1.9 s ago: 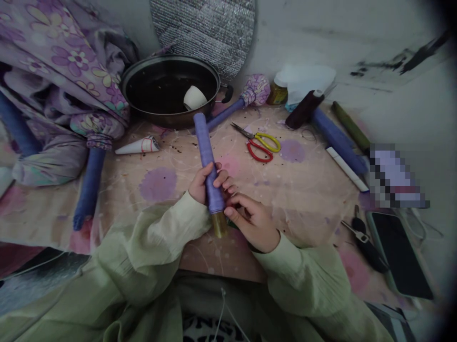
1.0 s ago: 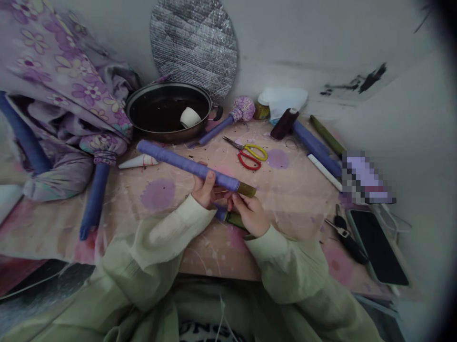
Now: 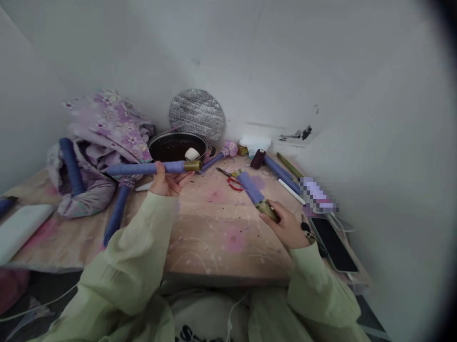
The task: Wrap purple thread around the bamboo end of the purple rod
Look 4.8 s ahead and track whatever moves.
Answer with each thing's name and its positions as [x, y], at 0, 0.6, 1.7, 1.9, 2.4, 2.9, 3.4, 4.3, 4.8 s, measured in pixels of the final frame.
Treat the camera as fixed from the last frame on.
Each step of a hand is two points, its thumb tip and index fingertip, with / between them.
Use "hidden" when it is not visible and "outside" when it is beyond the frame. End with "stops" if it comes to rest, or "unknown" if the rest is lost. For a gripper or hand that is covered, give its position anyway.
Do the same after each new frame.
long purple-wrapped bamboo rod: [159, 175] [115, 170] [154, 137] [177, 136] [183, 145] [194, 144] [206, 149] [210, 157] [212, 161]
bamboo stick spool of purple thread: [260, 202] [273, 236] [254, 205] [253, 201] [239, 177] stops
right hand: [263, 216]/[261, 203] [287, 249]/[276, 230] [259, 209]/[249, 201] [253, 198]/[247, 185] [233, 161]/[225, 165] [233, 170]/[230, 174] [234, 167]/[231, 167] [238, 165]/[234, 167] [242, 165]/[241, 171]

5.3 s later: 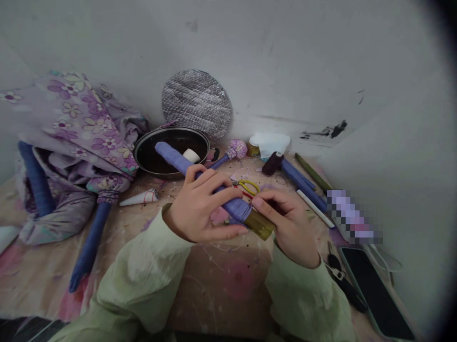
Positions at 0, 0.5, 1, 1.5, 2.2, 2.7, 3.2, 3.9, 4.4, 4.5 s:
long purple-wrapped bamboo rod: [213, 189] [212, 188] [205, 180] [216, 187] [214, 184] [225, 211] [220, 205] [230, 211] [233, 201] [233, 201]
left hand: [245, 230]/[242, 199] [242, 218]/[243, 193] [241, 205]/[235, 181] [246, 214]/[257, 191] [248, 210]/[243, 179] [250, 206]/[239, 220] [228, 177]/[236, 205] [242, 204]/[246, 201] [246, 209]/[246, 193] [239, 208]/[247, 193]
right hand: [252, 201]/[248, 205] [255, 201]/[250, 208] [258, 205]/[254, 199] [251, 211]/[249, 199] [256, 204]/[247, 212] [252, 211]/[251, 218] [252, 202]/[245, 209] [250, 205]/[244, 209] [254, 202]/[252, 213] [252, 203]/[251, 213]

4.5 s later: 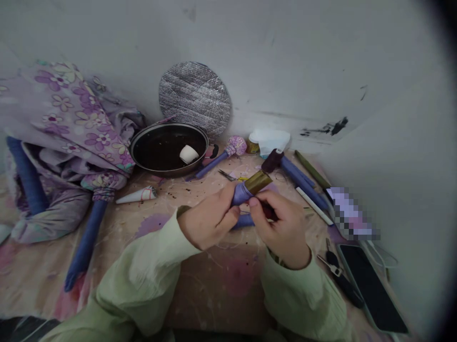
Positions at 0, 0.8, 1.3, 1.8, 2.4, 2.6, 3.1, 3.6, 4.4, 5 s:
long purple-wrapped bamboo rod: [233, 199] [237, 196] [238, 197] [244, 198] [250, 196] [251, 196] [251, 197] [253, 191] [271, 231] [255, 201]
left hand: [239, 206]/[247, 190] [244, 198]/[250, 189] [247, 206]/[250, 185] [249, 212]/[256, 187] [250, 214]/[267, 184] [246, 207]/[270, 184] [252, 213]/[259, 185] [251, 203]/[264, 192] [273, 236]/[289, 223] [259, 218]/[258, 194]
right hand: [253, 201]/[252, 212] [256, 203]/[249, 207] [263, 202]/[254, 205] [255, 199]/[268, 218] [273, 195]/[276, 208] [269, 195]/[274, 208] [272, 195]/[275, 206] [262, 194]/[274, 210] [283, 208]/[306, 237] [266, 197]/[284, 220]

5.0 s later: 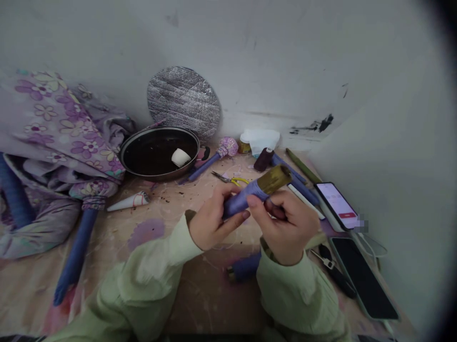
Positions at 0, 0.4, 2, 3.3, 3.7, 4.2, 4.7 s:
long purple-wrapped bamboo rod: [241, 200] [240, 202] [244, 209] [241, 211] [230, 192] [234, 195] [231, 199]
left hand: [246, 217]/[243, 193] [247, 219]/[247, 199] [244, 222]/[255, 209] [238, 231]/[257, 205] [230, 203]/[240, 177] [231, 208]/[244, 181] [236, 209]/[245, 180]

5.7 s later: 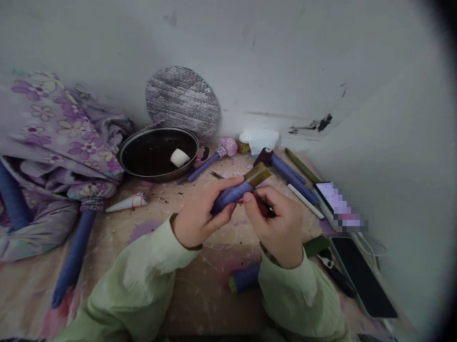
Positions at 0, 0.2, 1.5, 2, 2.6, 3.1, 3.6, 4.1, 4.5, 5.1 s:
long purple-wrapped bamboo rod: [227, 197] [229, 197] [228, 206] [224, 211] [229, 200] [230, 195] [240, 203] [240, 194] [235, 193] [240, 202]
left hand: [233, 209]/[243, 180] [235, 208]/[250, 186] [234, 203]/[235, 197] [230, 196]/[233, 196] [236, 200]/[236, 195] [235, 204]/[236, 189] [238, 214]/[250, 194] [234, 210]/[250, 190] [236, 206]/[243, 183] [234, 217]/[243, 195]
right hand: [247, 197]/[250, 209] [247, 192]/[254, 208] [257, 194]/[254, 204] [259, 194]/[251, 204] [258, 195]/[252, 207] [252, 196]/[250, 205] [256, 193]/[272, 217] [259, 191]/[268, 211] [251, 193]/[260, 211] [258, 192]/[274, 215]

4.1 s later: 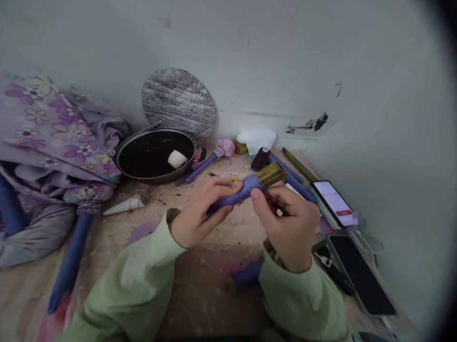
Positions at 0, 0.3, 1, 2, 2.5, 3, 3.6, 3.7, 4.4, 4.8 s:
long purple-wrapped bamboo rod: [236, 195] [230, 194] [235, 203] [237, 201] [228, 196] [228, 194] [230, 196] [230, 196] [240, 206] [233, 200]
left hand: [230, 211]/[245, 190] [233, 207]/[238, 183] [229, 218]/[239, 196] [232, 216]/[243, 194] [232, 210]/[236, 191] [232, 206]/[233, 188] [228, 211]/[237, 192] [228, 209]/[236, 191] [234, 221]/[246, 197] [235, 216]/[241, 198]
right hand: [254, 192]/[264, 212] [246, 194]/[255, 212] [253, 193]/[269, 216] [252, 194]/[267, 214] [246, 194]/[253, 207] [242, 194]/[255, 209] [249, 193]/[260, 212] [249, 192]/[259, 211] [262, 193]/[273, 222] [251, 194]/[261, 214]

